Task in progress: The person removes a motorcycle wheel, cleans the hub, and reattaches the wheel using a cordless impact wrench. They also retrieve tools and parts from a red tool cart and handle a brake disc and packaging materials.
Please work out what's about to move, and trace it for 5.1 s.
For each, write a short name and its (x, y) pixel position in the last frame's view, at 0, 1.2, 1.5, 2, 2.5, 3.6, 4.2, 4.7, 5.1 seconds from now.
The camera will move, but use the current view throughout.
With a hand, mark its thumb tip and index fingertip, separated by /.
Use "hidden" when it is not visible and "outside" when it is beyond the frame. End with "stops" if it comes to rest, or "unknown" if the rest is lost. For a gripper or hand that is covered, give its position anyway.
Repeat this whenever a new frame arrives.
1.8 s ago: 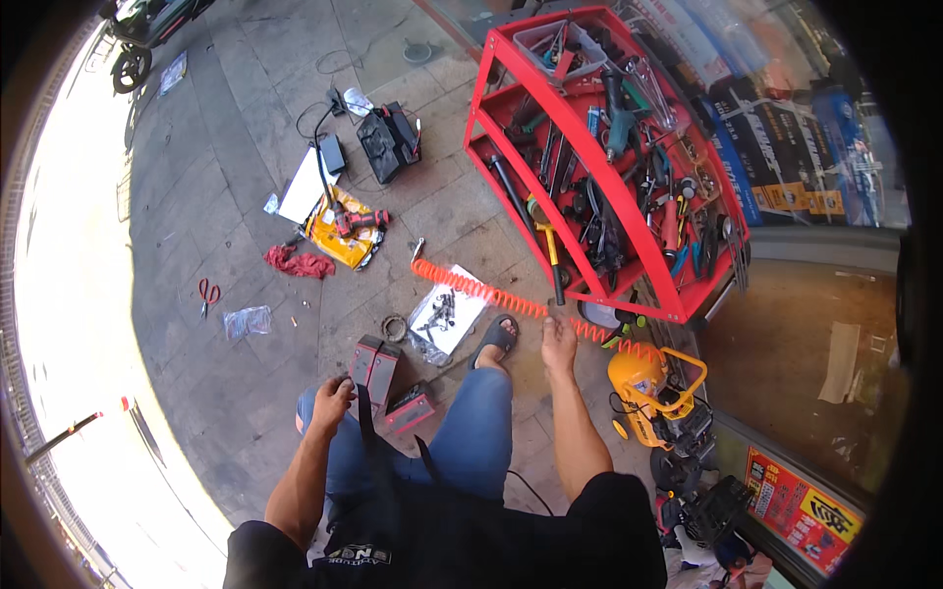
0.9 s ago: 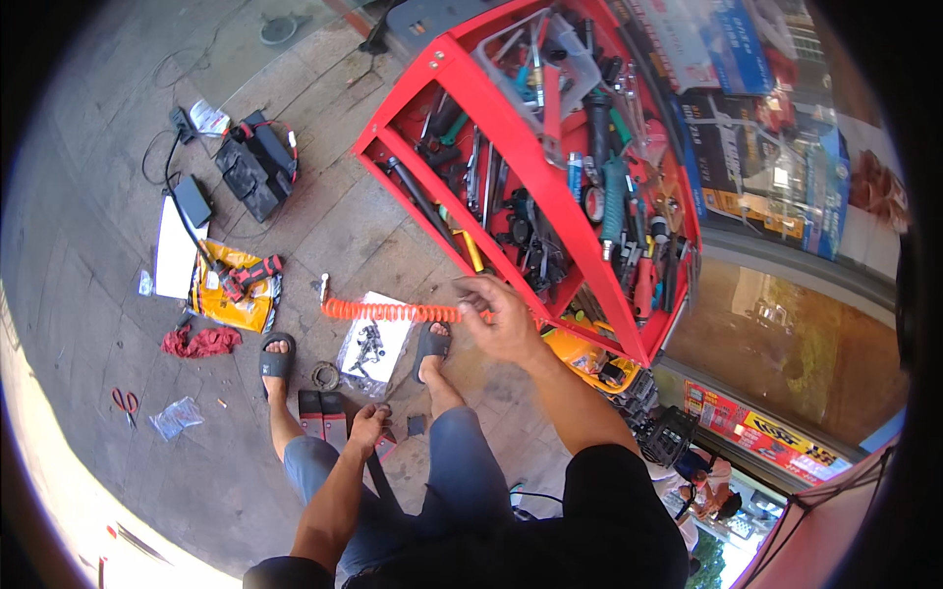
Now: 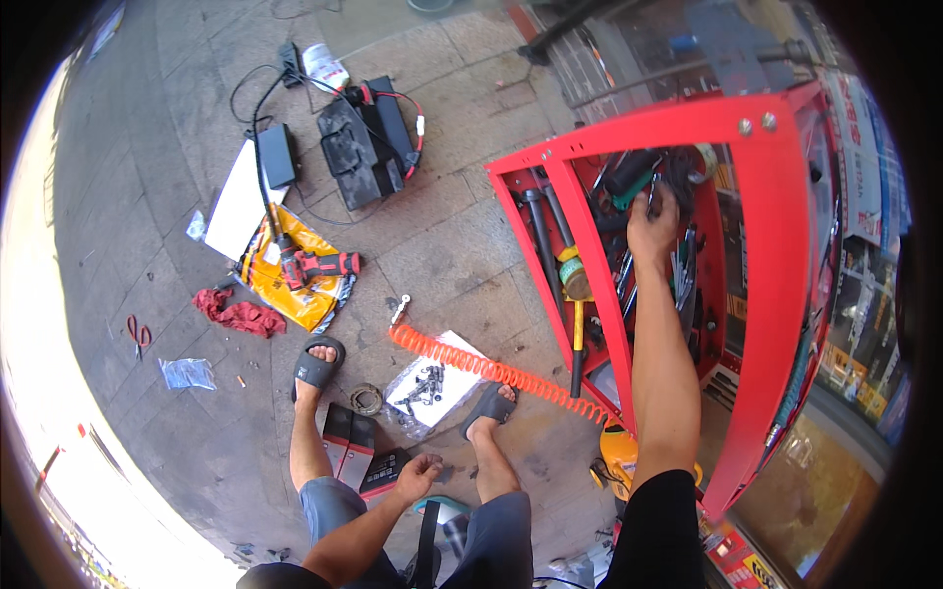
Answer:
orange plastic stool: hidden hidden hidden (791, 151) (791, 151) (791, 151) (785, 155) (803, 55) hidden
left hand: (442, 466)/(444, 463) (71, 359)/(79, 361) unknown
right hand: (640, 196)/(654, 185) (74, 88)/(91, 66) (94, 47)/(115, 47) unknown

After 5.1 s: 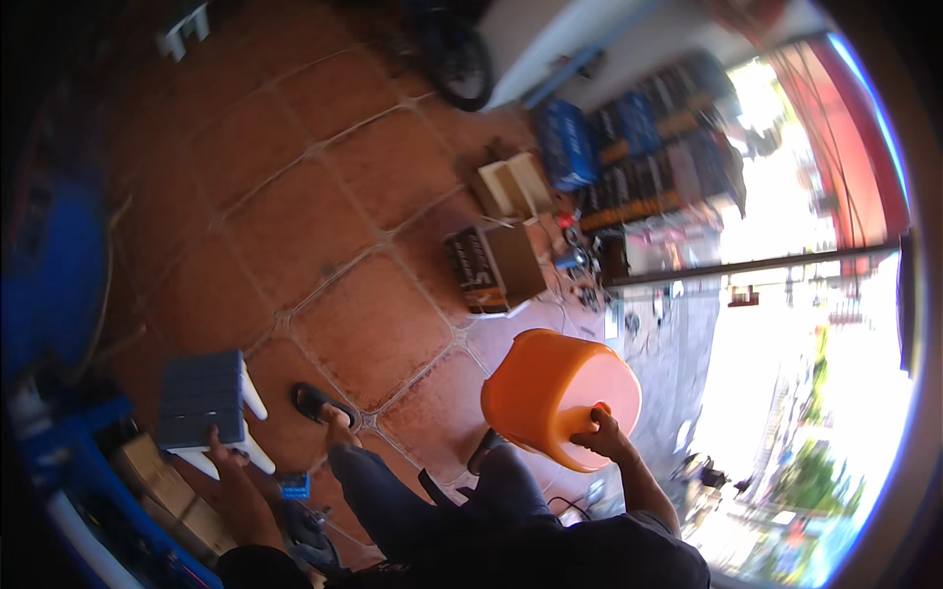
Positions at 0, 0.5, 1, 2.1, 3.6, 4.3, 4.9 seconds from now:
orange plastic stool: (560, 398) (697, 474) (695, 511) (754, 376) (699, 115) (648, 106) (661, 106)
blue slatted stool with white legs: (206, 403) (636, 316) (755, 401) (750, 282) (685, 135) (641, 103) (640, 101)
left hand: (211, 426)/(223, 425) (640, 363)/(629, 332) (738, 398)/(731, 393) (753, 292)/(747, 287) (695, 144)/(687, 146) (655, 113)/(647, 120) (729, 234)/(726, 236)
right hand: (575, 438)/(586, 418) (674, 490)/(677, 491) (690, 516)/(686, 520) (751, 382)/(749, 384) (697, 122)/(696, 120) (651, 102)/(648, 101) (718, 169)/(713, 168)

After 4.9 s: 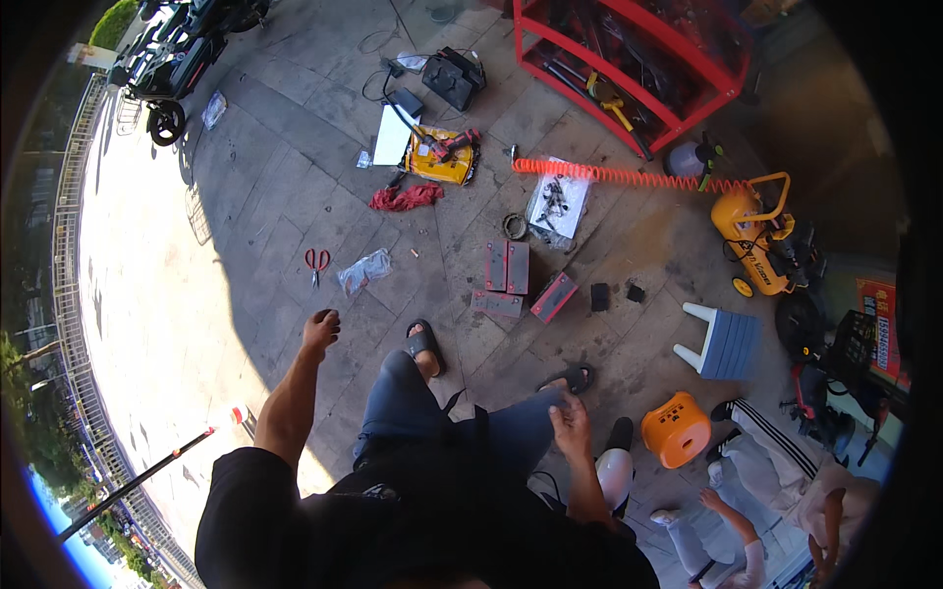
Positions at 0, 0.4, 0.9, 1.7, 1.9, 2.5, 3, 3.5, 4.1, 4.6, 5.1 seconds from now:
clear plastic box of sockets: hidden hidden hidden hidden hidden hidden hidden hidden (535, 116) (308, 225) (286, 432)
left hand: (336, 316)/(338, 315) (299, 338)/(301, 338) (373, 206)/(377, 213) (512, 183)/(515, 196) (509, 178)/(512, 190) (471, 152)/(485, 161) (462, 144)/(473, 154) (450, 153)/(457, 161) (475, 131)/(466, 132) (277, 245)/(276, 241) (288, 442)/(294, 442)
right hand: (551, 410)/(561, 395) (507, 296)/(516, 288) (555, 25)/(557, 21) (595, 27)/(601, 25) (571, 21)/(573, 19) (563, 58)/(568, 59) (562, 48)/(570, 45) (572, 47)/(578, 48) (547, 113)/(551, 114) (336, 203)/(332, 193) (255, 333)/(255, 331)

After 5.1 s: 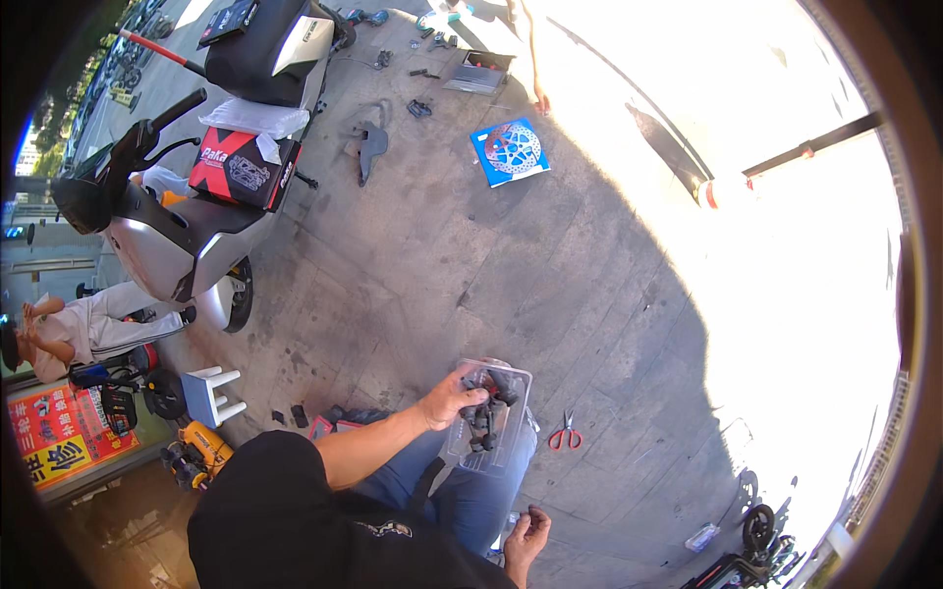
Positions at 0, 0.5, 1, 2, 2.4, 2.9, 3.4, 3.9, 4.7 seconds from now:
clear plastic box of sockets: (486, 415) (456, 242) (425, 156) (497, 41) (491, 0) (437, 19) (416, 30) (408, 20) (405, 21)
left hand: (485, 396)/(495, 368) (437, 241)/(447, 236) (408, 170)/(414, 169) (468, 63)/(474, 65) (475, 16)/(474, 20) (429, 28)/(426, 33) (410, 36)/(405, 41) (417, 37)/(419, 44) (391, 29)/(389, 34)
right hand: (524, 517)/(532, 512) (607, 426)/(607, 420) (563, 273)/(557, 269) (591, 36)/(588, 39) outside outside (399, 0)/(392, 3) (396, 19)/(392, 22) (390, 21)/(387, 25)

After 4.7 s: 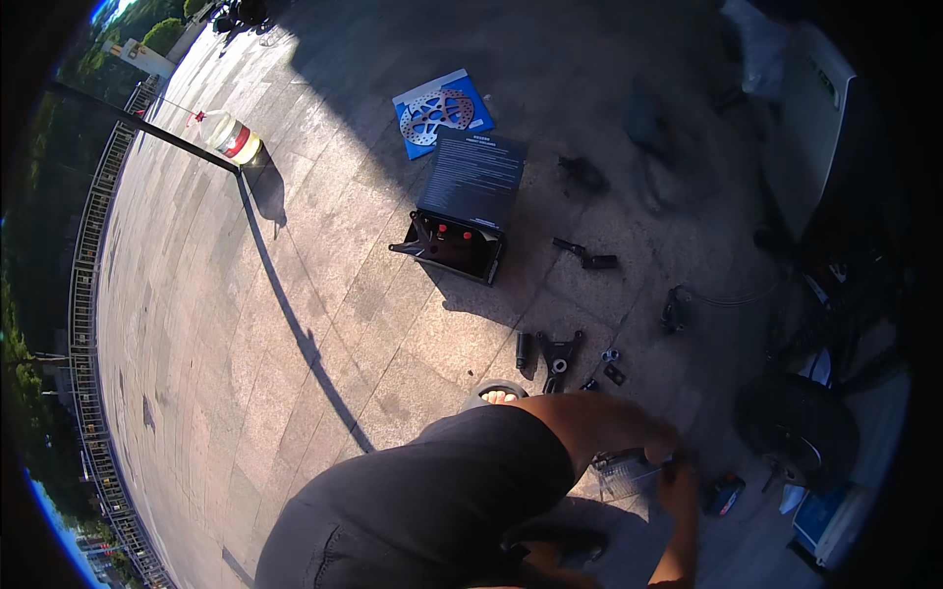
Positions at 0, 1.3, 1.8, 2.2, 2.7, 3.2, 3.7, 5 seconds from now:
black impact socket: hidden (660, 475) (756, 479) (762, 477) hidden hidden hidden hidden
black impact socket: hidden hidden hidden hidden hidden hidden (689, 489) (637, 451)
left hand: (662, 457)/(666, 449) (636, 426)/(635, 419) (668, 429)/(658, 422) (659, 432)/(657, 427) (633, 420)/(638, 415) (640, 423)/(645, 418) (632, 424)/(636, 417) (582, 444)/(578, 439)
right hand: (666, 471)/(673, 461) (657, 471)/(675, 461) (753, 471)/(754, 465) (766, 468)/(764, 462) (633, 460)/(634, 450) (591, 459)/(590, 460) (685, 487)/(697, 479) (633, 454)/(644, 443)

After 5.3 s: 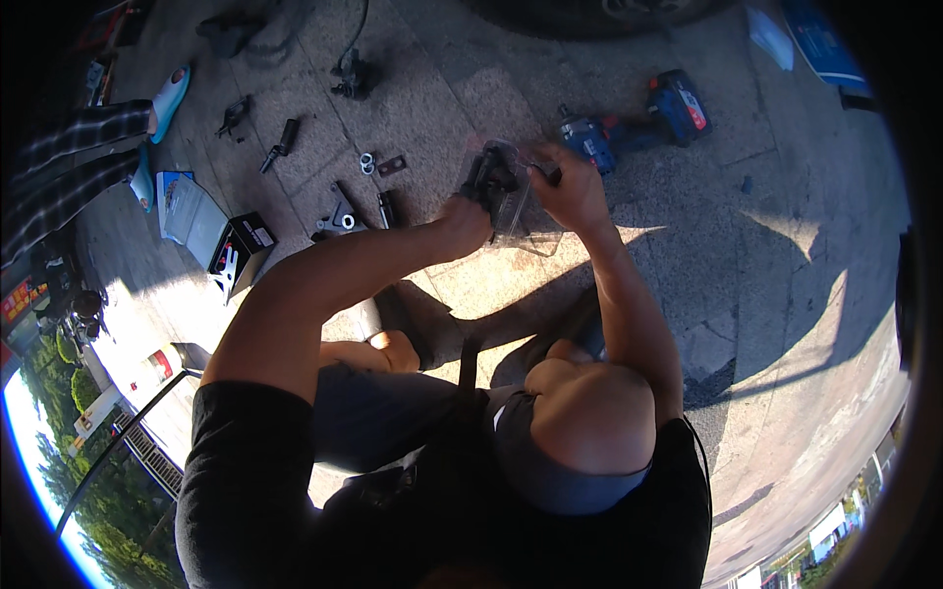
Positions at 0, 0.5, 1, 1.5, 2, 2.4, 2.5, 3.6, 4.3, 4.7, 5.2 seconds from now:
black impact socket: (547, 169) (530, 194) (673, 53) (668, 47) (685, 42) (682, 39) (683, 43) hidden (696, 47) stops
small white plastic bag: hidden (248, 217) (248, 217) (248, 217) (248, 217) (248, 217) (248, 217) (248, 217) (269, 199) (266, 193) (187, 162)
left hand: (468, 234)/(466, 232) (465, 211)/(460, 205) (460, 148)/(458, 148) (476, 153)/(474, 147) (545, 131)/(530, 126) (714, 312)/(713, 267) (710, 310)/(708, 266) (666, 28)/(661, 27) (290, 196)/(287, 212) (282, 192)/(285, 201) (304, 146)/(300, 121)
right hand: (530, 171)/(532, 152) (511, 200)/(509, 171) (659, 58)/(660, 53) (650, 34)/(653, 32) (670, 30)/(673, 24) (662, 40)/(668, 33) (661, 39)/(667, 34) (653, 162)/(649, 128) (640, 152)/(626, 108) (642, 150)/(629, 110) (646, 156)/(630, 110)

